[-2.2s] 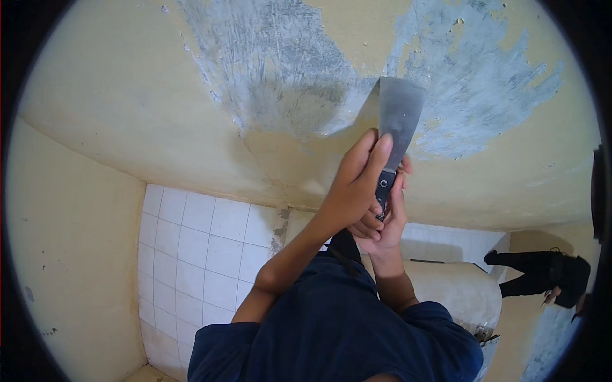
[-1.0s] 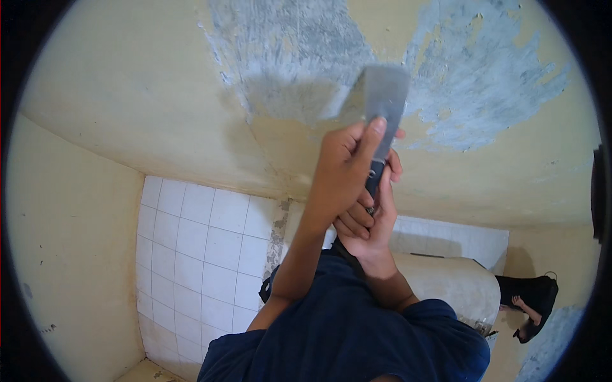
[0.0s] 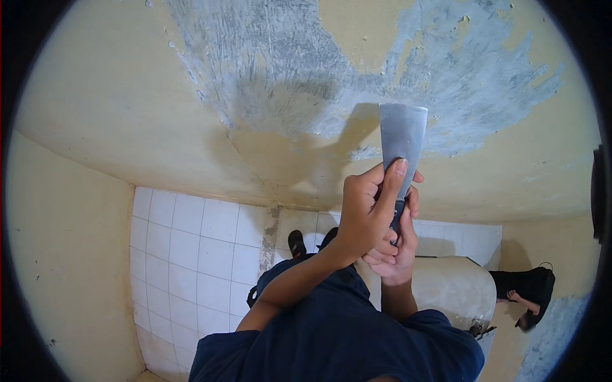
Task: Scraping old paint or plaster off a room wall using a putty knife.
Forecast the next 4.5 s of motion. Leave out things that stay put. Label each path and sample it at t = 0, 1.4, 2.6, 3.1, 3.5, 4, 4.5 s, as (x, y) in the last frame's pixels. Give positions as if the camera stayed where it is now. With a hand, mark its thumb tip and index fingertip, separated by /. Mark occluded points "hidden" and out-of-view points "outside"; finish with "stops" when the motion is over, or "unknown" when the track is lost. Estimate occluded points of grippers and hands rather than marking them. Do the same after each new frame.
metal putty knife with black handle: (400, 172) (382, 153) (387, 147) (385, 150) (384, 124) (361, 129) (383, 149)
left hand: (400, 157)/(413, 175) (382, 132)/(401, 161) (387, 128)/(404, 158) (386, 132)/(404, 162) (382, 111)/(402, 148) (369, 133)/(374, 131) (384, 134)/(401, 144)
right hand: (408, 199)/(391, 232) (390, 185)/(369, 217) (396, 180)/(377, 215) (394, 184)/(370, 220) (391, 167)/(367, 186) (358, 173)/(330, 163) (386, 187)/(364, 209)

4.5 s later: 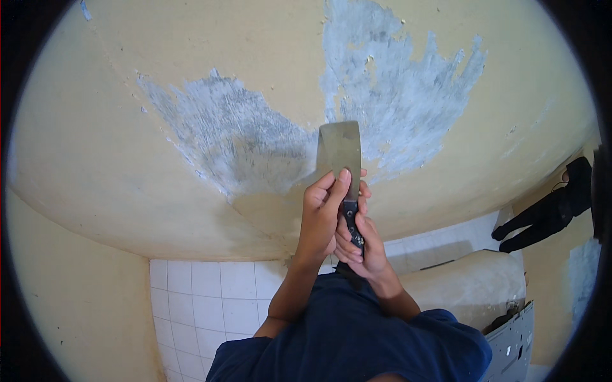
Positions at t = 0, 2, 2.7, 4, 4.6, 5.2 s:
metal putty knife with black handle: (348, 184) (361, 180) (364, 184) (352, 188) (355, 182) (299, 156)
left hand: (344, 173)/(363, 175) (354, 170)/(367, 174) (353, 178)/(369, 177) (349, 178)/(365, 184) (349, 175)/(357, 193) (287, 145)/(298, 151)
right hand: (362, 213)/(348, 238) (383, 208)/(362, 225) (382, 215)/(375, 251) (357, 224)/(354, 240) (369, 211)/(365, 241) (323, 189)/(320, 220)

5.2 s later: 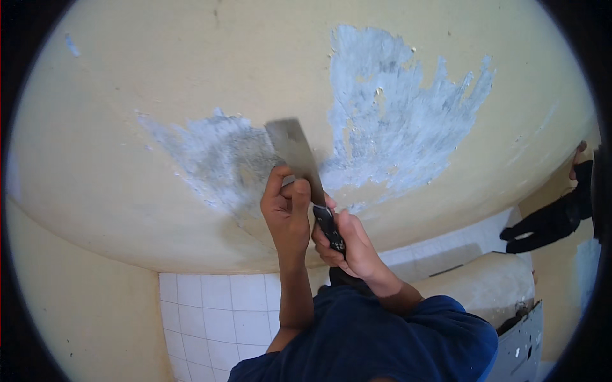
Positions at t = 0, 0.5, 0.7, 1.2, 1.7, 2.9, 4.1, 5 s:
metal putty knife with black handle: (309, 186) (344, 207) (349, 212) (349, 210) (350, 210) (353, 214) (305, 178) (378, 223)
left hand: (297, 178)/(308, 181) (339, 204)/(346, 199) (345, 207)/(352, 214) (340, 204)/(351, 217) (340, 202)/(351, 215) (356, 201)/(368, 195) (302, 173)/(307, 165) (345, 272)/(346, 260)
right hand: (334, 218)/(331, 247) (360, 226)/(350, 260) (366, 228)/(365, 260) (367, 227)/(361, 262) (369, 227)/(358, 265) (372, 235)/(351, 269) (335, 198)/(328, 242) (388, 241)/(370, 266)

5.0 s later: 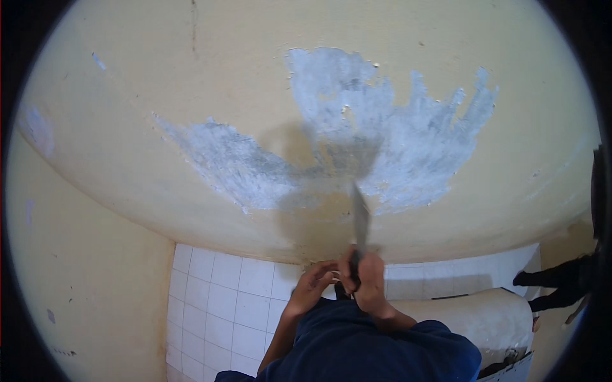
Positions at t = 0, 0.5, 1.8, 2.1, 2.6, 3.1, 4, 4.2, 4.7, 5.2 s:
metal putty knife with black handle: (360, 234) (332, 223) (337, 219) (334, 219) (340, 223) (336, 215) (327, 220) (326, 225) (323, 218) (329, 225)
left hand: (330, 273)/(336, 263) (302, 272)/(310, 261) (379, 244)/(347, 223) (379, 243)/(347, 223) (382, 244)/(355, 227) (383, 236)/(353, 219) (378, 244)/(345, 228) (379, 245)/(344, 230) (381, 237)/(345, 224) (386, 238)/(349, 228)
right hand: (362, 253)/(344, 273) (338, 239)/(333, 258) (349, 242)/(334, 266) (348, 240)/(334, 264) (353, 242)/(338, 264) (351, 235)/(339, 257) (339, 243)/(325, 265) (338, 246)/(323, 268) (338, 242)/(320, 267) (344, 246)/(327, 270)

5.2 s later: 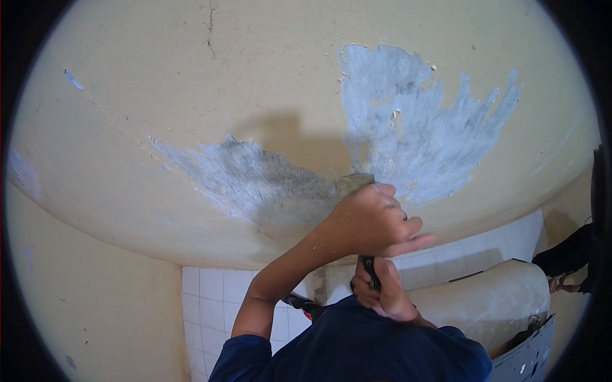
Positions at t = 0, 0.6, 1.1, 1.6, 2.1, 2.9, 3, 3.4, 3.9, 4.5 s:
metal putty knife with black handle: (364, 234) (357, 257) (384, 265) (342, 208) (353, 213) (355, 246) (367, 273) (352, 213) (360, 231) (369, 246)
left hand: (425, 238)/(388, 234) (418, 252)/(385, 259) (437, 270)/(412, 270) (408, 214)/(372, 216) (402, 219)/(381, 222) (407, 269)/(387, 271) (409, 290)/(394, 291) (412, 224)/(384, 220) (421, 242)/(395, 228) (421, 245)/(399, 243)
right hand: (383, 253)/(367, 279) (382, 270)/(369, 292) (406, 285)/(387, 306) (367, 229)/(354, 256) (365, 243)/(364, 261) (361, 276)/(351, 283) (365, 288)/(357, 293) (372, 234)/(359, 259) (378, 249)/(366, 280) (385, 262)/(372, 287)

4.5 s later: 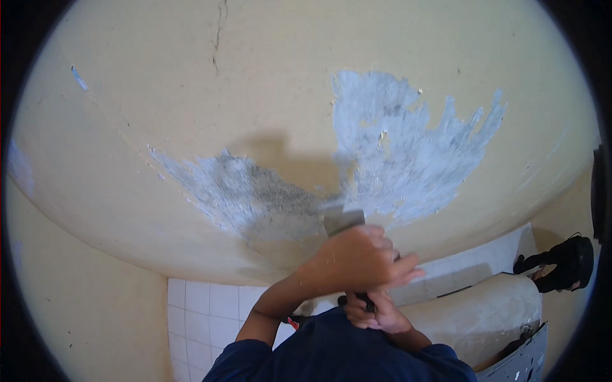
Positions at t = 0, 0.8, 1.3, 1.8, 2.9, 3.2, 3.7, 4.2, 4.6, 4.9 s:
metal putty knife with black handle: (357, 263) (344, 230) (338, 237) (342, 247) (345, 254) (347, 247) (356, 235) (347, 237) (362, 262) (338, 216)
left hand: (408, 261)/(386, 259) (396, 227)/(371, 233) (397, 235)/(368, 239) (397, 245)/(370, 242) (397, 259)/(372, 256) (401, 259)/(373, 248) (415, 258)/(384, 239) (410, 243)/(378, 239) (421, 269)/(390, 271) (410, 220)/(372, 220)
right hand: (372, 278)/(360, 302) (360, 248)/(349, 273) (355, 257)/(342, 282) (352, 263)/(341, 289) (356, 272)/(341, 295) (358, 263)/(347, 289) (366, 254)/(352, 281) (360, 257)/(343, 285) (373, 277)/(361, 304) (359, 235)/(345, 265)

